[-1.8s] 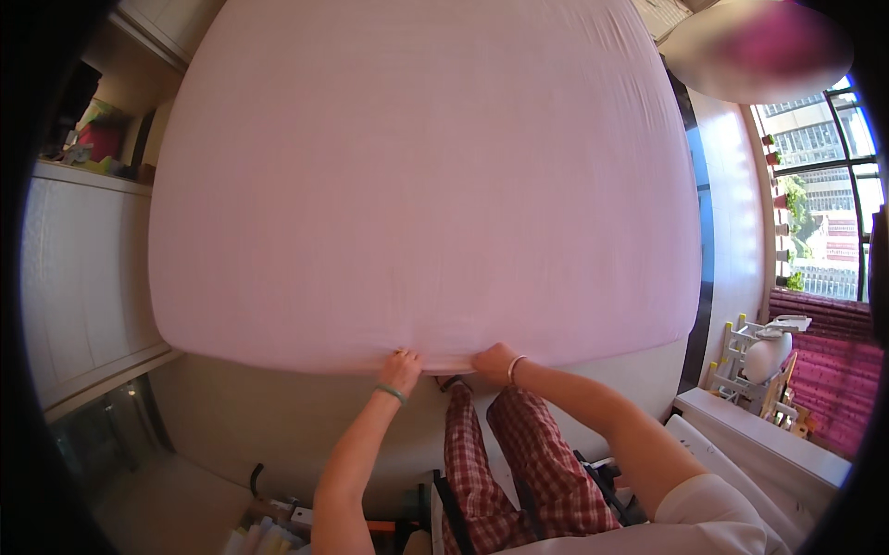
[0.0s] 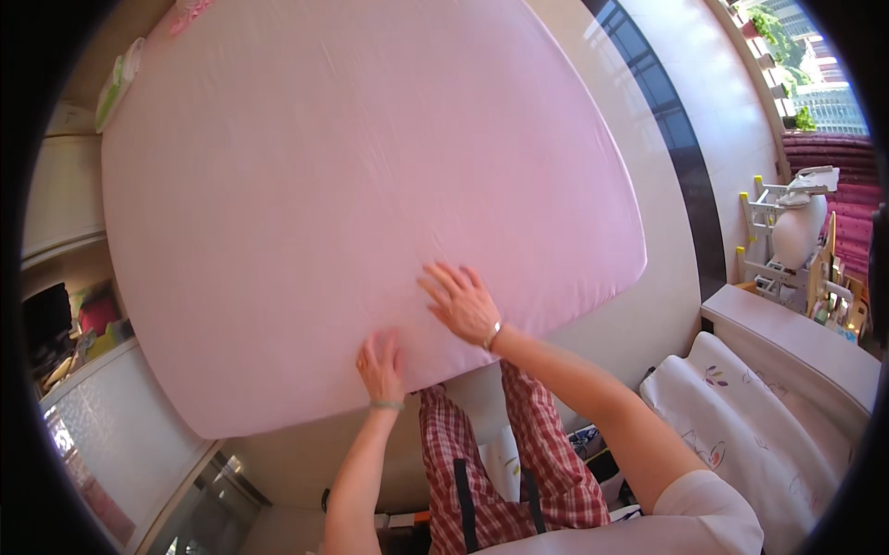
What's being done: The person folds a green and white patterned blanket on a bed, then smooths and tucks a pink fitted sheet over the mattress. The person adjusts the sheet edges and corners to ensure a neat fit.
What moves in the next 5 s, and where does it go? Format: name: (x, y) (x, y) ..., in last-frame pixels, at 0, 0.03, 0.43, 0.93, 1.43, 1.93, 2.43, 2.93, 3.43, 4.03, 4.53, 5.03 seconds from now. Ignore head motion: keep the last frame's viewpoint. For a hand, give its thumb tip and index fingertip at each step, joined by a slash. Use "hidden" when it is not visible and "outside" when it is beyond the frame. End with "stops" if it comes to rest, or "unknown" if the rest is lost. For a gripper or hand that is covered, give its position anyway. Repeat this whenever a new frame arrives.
pink bed sheet: (364, 205) (367, 207) (365, 217) (300, 267) (266, 291) (226, 290) (253, 278) (208, 341) (210, 350) (191, 341) (207, 333) (220, 339)
left hand: (406, 355)/(400, 337) (403, 340)/(395, 321) (513, 397)/(520, 376) (333, 343)/(311, 322) (356, 432)/(336, 413) (278, 367)/(257, 351) (289, 435)/(269, 427) (214, 369)/(199, 360) (220, 416)/(212, 410) (200, 393)/(192, 388) (225, 392)/(234, 385) (251, 406)/(255, 403)
right hand: (434, 309)/(427, 284) (427, 294)/(419, 263) (612, 257)/(628, 232) (453, 377)/(461, 375) (347, 406)/(326, 390) (301, 383)/(281, 370) (357, 461)/(354, 453) (220, 353)/(207, 335) (237, 434)/(224, 422) (208, 338)/(196, 323) (200, 400)/(193, 383) (217, 410)/(221, 407)

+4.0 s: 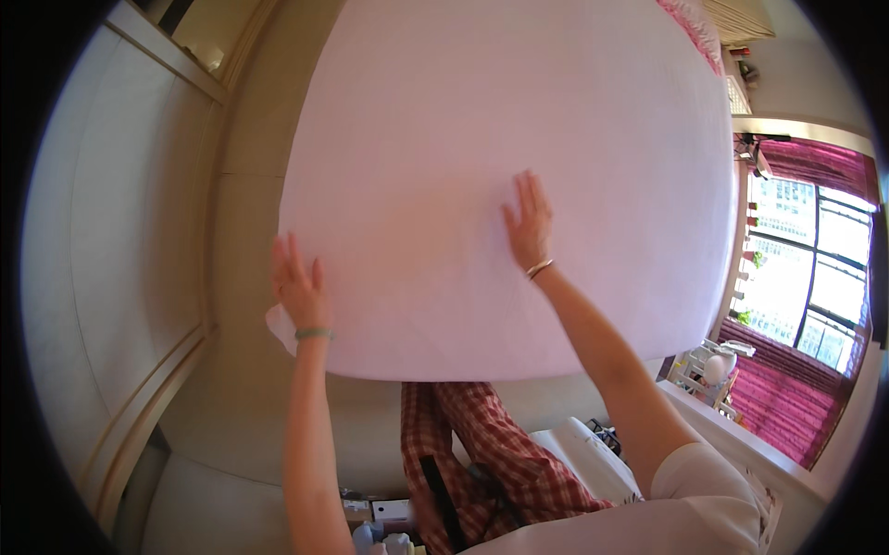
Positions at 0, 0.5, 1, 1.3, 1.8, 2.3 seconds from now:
pink bed sheet: (508, 191) (485, 194) (483, 216) (482, 219) (509, 208) (499, 205)
left hand: (311, 259)/(291, 237) (290, 274)/(299, 270) (312, 319)/(306, 314) (296, 322)/(295, 326) (306, 336)/(298, 332) (267, 321)/(276, 323)
right hand: (503, 206)/(518, 177) (283, 272)/(289, 228) (309, 309)/(325, 307) (314, 325)/(319, 322) (338, 319)/(340, 287) (354, 435)/(352, 424)

